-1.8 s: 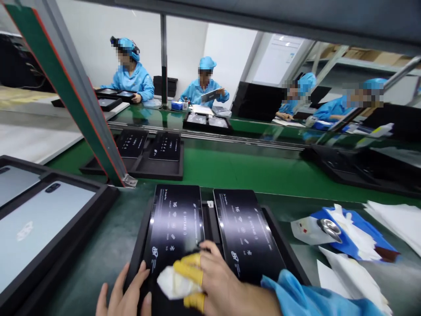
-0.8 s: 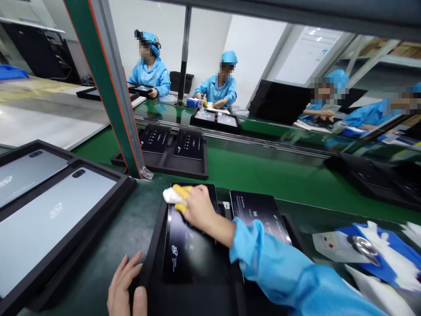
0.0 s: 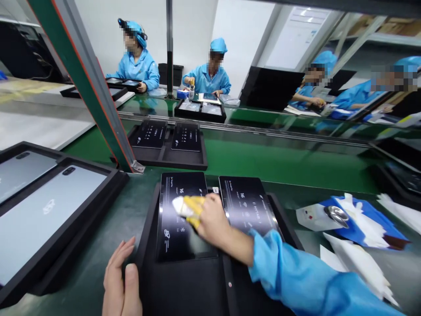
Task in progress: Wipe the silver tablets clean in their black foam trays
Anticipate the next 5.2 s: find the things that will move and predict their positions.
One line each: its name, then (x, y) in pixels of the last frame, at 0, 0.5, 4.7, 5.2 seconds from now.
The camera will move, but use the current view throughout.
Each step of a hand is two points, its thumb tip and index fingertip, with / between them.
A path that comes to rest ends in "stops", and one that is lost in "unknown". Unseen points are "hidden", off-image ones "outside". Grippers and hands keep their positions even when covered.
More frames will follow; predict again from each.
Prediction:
white wiping cloth: (182, 207) (197, 204) (252, 247) (252, 247)
small white cleaning wad: hidden hidden (401, 284) (348, 218)
left hand: (129, 262)/(131, 242) (162, 254)/(160, 232) unknown
right hand: (188, 221)/(184, 204) (200, 212)/(197, 193) (416, 291)/(394, 274) (364, 228)/(347, 217)

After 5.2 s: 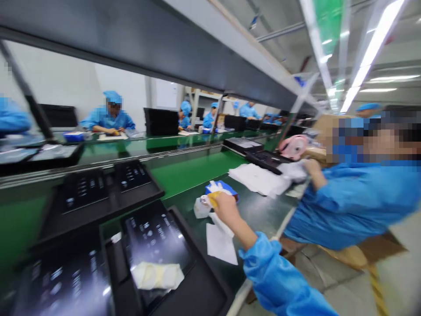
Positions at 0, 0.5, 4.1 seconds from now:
small white cleaning wad: (209, 200) hidden (107, 222)

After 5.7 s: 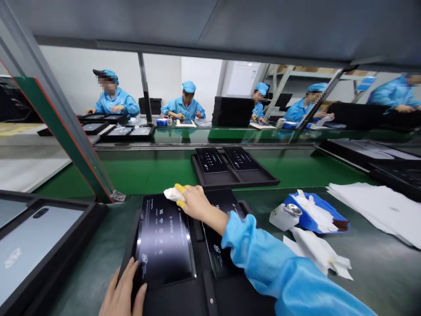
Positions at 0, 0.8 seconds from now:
white wiping cloth: (174, 194) (150, 189)
right hand: (180, 202)/(178, 191) (156, 197)/(154, 190)

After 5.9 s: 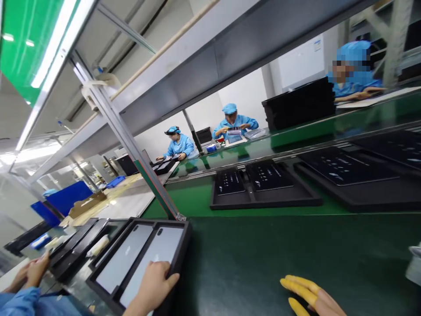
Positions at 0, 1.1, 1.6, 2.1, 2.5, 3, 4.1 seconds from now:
black foam tray: (140, 261) (176, 277) (230, 285) (225, 275) stops
silver tablet: (155, 263) (208, 277) (283, 292) (288, 295) (292, 289) (340, 289) (270, 248)
silver tablet: (125, 257) (153, 268) (201, 271) (210, 277) (211, 273) (211, 265) (212, 247)
left hand: (175, 273)/(167, 284) (121, 259)/(126, 277) unknown

